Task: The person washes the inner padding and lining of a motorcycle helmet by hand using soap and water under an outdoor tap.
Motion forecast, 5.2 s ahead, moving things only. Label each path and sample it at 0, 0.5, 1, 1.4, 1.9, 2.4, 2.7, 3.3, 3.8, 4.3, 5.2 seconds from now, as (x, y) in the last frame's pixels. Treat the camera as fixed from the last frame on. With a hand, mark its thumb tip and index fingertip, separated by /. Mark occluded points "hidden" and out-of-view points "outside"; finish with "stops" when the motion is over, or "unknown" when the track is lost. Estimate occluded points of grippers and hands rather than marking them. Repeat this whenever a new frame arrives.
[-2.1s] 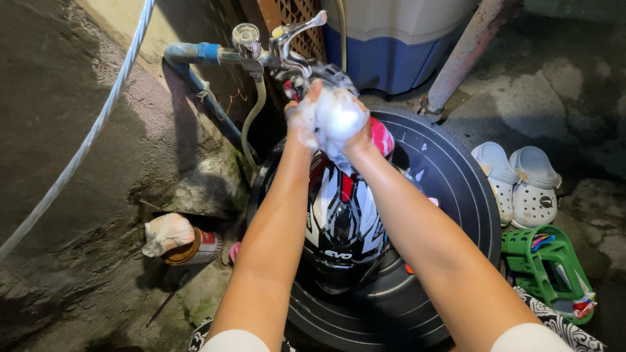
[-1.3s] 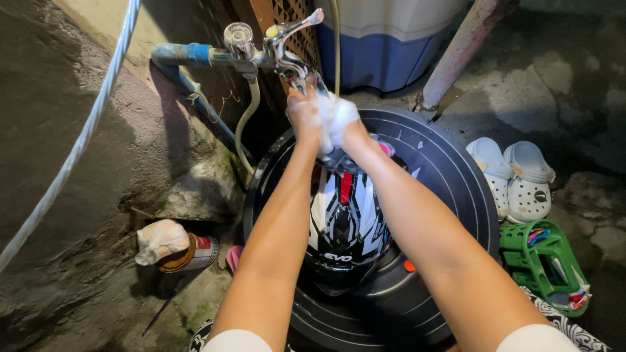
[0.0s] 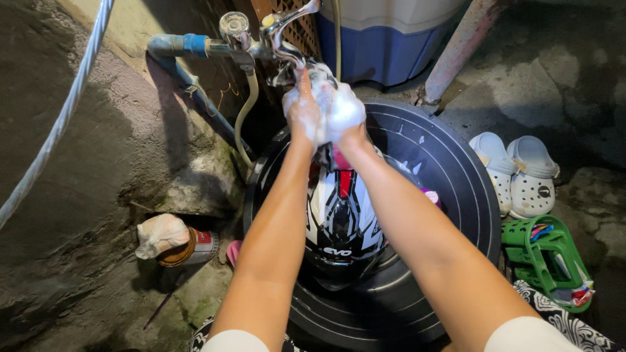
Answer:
black and red helmet liner: (321, 103) (324, 102) (324, 102) (319, 95) (314, 107) (323, 85) (327, 77) (329, 91) (320, 93) (317, 84) (317, 94)
left hand: (310, 72)/(312, 88) (314, 63)/(316, 87) (318, 73)/(316, 93) (315, 64)/(300, 63) (298, 74)/(304, 84) (325, 66)/(303, 64) (341, 108)/(296, 78) (312, 65)/(317, 85) (299, 70)/(298, 77) (322, 72)/(321, 78) (314, 101)/(309, 96)
right hand: (323, 93)/(327, 87) (318, 119)/(336, 91) (323, 100)/(323, 89) (328, 101)/(326, 87) (314, 96)/(309, 97) (325, 90)/(320, 101) (348, 65)/(338, 64) (324, 87)/(319, 82) (332, 98)/(324, 91) (329, 102)/(323, 103) (329, 94)/(318, 96)

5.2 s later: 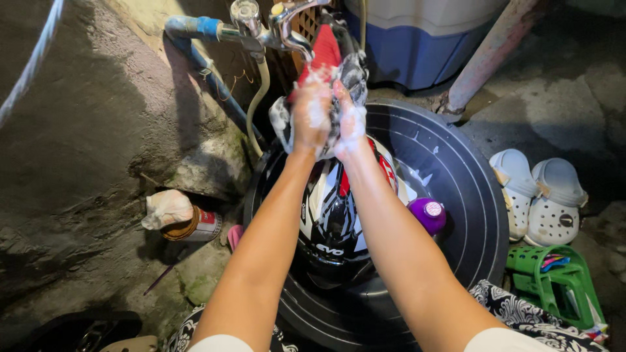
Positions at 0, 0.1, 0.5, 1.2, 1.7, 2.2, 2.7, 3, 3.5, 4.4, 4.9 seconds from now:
black and red helmet liner: (328, 83) (329, 83) (339, 90) (325, 87) (337, 78) (335, 72) (330, 93) (356, 81) (344, 85) (342, 89) (346, 79)
left hand: (324, 90)/(320, 85) (313, 79)/(298, 69) (339, 89)/(322, 90) (323, 67)/(312, 76) (340, 62)/(324, 62) (348, 67)/(320, 62) (335, 61)/(323, 74) (364, 90)/(331, 62) (342, 64)/(321, 74) (330, 72)/(324, 83) (339, 71)/(319, 56)
right hand: (338, 84)/(330, 85) (334, 89)/(333, 84) (339, 89)/(345, 85) (324, 111)/(327, 107) (323, 111)/(324, 110) (331, 105)/(326, 108) (318, 142)/(318, 126) (346, 103)/(347, 98) (340, 93)/(338, 92) (361, 92)/(341, 93) (326, 102)/(337, 100)

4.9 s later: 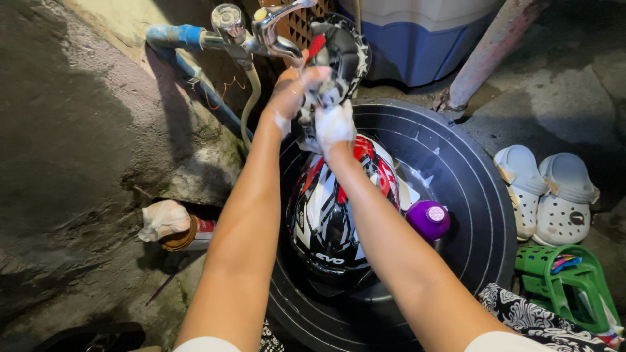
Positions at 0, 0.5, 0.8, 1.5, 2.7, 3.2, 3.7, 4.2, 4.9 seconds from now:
black and red helmet liner: (335, 76) (325, 94) (326, 87) (316, 86) (352, 87) (341, 112) (343, 88) (348, 88) (339, 98)
left hand: (325, 70)/(305, 55) (320, 99)/(310, 76) (326, 69)/(309, 67) (301, 57)/(305, 56) (345, 88)/(328, 91) (332, 69)/(333, 81) (322, 81)/(317, 85) (315, 85)/(303, 73) (303, 65)/(312, 92)
right hand: (316, 101)/(327, 98) (351, 76)/(347, 77) (334, 89)/(336, 74) (315, 95)/(318, 99) (360, 89)/(350, 88) (337, 105)/(320, 112) (338, 86)/(343, 80) (336, 81)/(330, 72) (321, 99)/(323, 100)

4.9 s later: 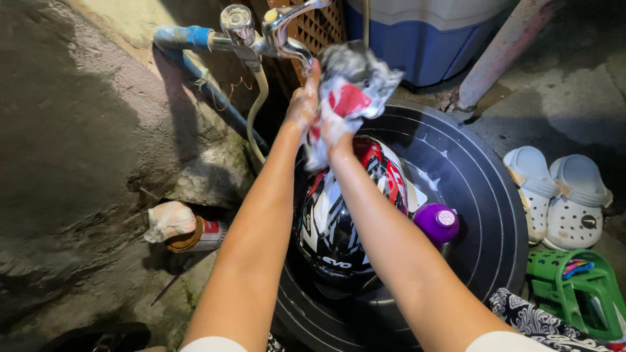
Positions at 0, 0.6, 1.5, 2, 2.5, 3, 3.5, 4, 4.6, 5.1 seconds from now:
black and red helmet liner: (347, 98) (349, 113) (343, 110) (334, 109) (353, 105) (343, 106) (354, 114) (346, 115) (347, 108) (330, 121)
chrome tap lever: (301, 9) (301, 9) (301, 9) (301, 9) (301, 9) (301, 9) (301, 9) (301, 9) (301, 9) (290, 20)
left hand: (310, 64)/(320, 92) (348, 69)/(323, 75) (314, 71)/(312, 72) (322, 83)/(316, 68) (334, 71)/(331, 84) (335, 64)/(333, 78) (356, 101)/(322, 71) (323, 77)/(324, 90) (330, 102)/(335, 88) (344, 40)/outside
right hand: (329, 99)/(330, 100) (340, 110)/(318, 107) (335, 111)/(333, 110) (333, 108)/(328, 96) (379, 81)/(380, 70) (349, 91)/(355, 77) (373, 100)/(356, 90) (351, 92)/(333, 99) (327, 102)/(320, 102) (318, 116)/(321, 97)

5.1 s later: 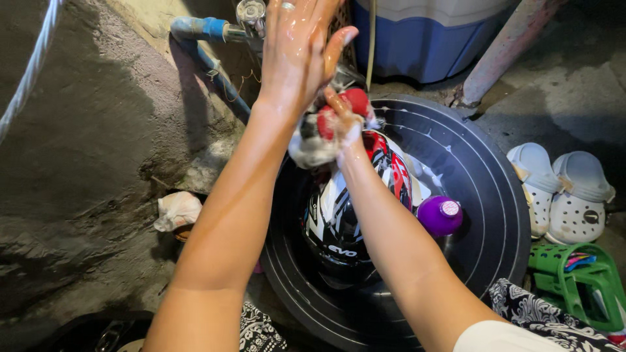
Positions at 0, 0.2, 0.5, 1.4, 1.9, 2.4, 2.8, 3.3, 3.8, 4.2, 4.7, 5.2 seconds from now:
black and red helmet liner: (335, 115) (349, 113) (362, 114) (397, 116) (387, 133) (401, 123) (397, 111) (406, 109) (430, 110) (396, 100) (395, 104) (390, 97)
left hand: (351, 29)/outside (354, 49)/(334, 7) (330, 128)/(323, 122) (346, 123)/(339, 115) (371, 119)/(359, 111) (379, 107)/(381, 118) (372, 101)/(373, 94) (394, 95)/(374, 76) (372, 104)/(388, 105) (381, 91)/(379, 92) (374, 88)/(387, 110) (375, 109)/(371, 108)
right hand: (322, 110)/(326, 92) (334, 103)/(338, 88) (351, 96)/(349, 85) (404, 125)/(401, 113) (395, 134)/(398, 123) (394, 128)/(395, 117) (404, 113)/(409, 103) (415, 126)/(417, 106) (457, 105)/(459, 97) (396, 120)/(411, 104) (392, 123)/(395, 110) (386, 88)/(390, 62)

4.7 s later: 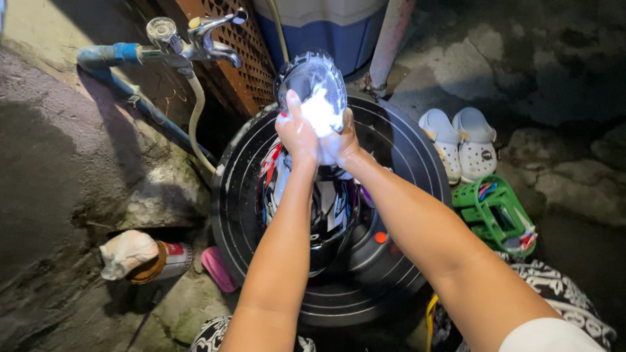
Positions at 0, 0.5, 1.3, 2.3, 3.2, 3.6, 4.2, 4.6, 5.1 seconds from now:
black and red helmet liner: (313, 103) (307, 98) (291, 129) (285, 132) (259, 149) (266, 143) (267, 139) (264, 136) (271, 137)
blue and white scrub brush: hidden hidden hidden hidden (351, 157) (325, 101) (311, 120) (301, 140) (302, 118)
left hand: (291, 91)/(307, 109) (296, 112)/(293, 112) (290, 143)/(281, 149) (299, 136)/(296, 131) (266, 157)/(267, 150) (271, 142)/(281, 136) (269, 139)/(283, 132) (266, 138)/(282, 130) (265, 135)/(282, 122)
right hand: (315, 121)/(314, 109) (301, 89)/(299, 66) (288, 111)/(284, 109) (309, 97)/(301, 108) (348, 159)/(338, 159) (330, 117)/(316, 103) (310, 143)/(297, 117) (307, 145)/(297, 121) (302, 144)/(298, 115)

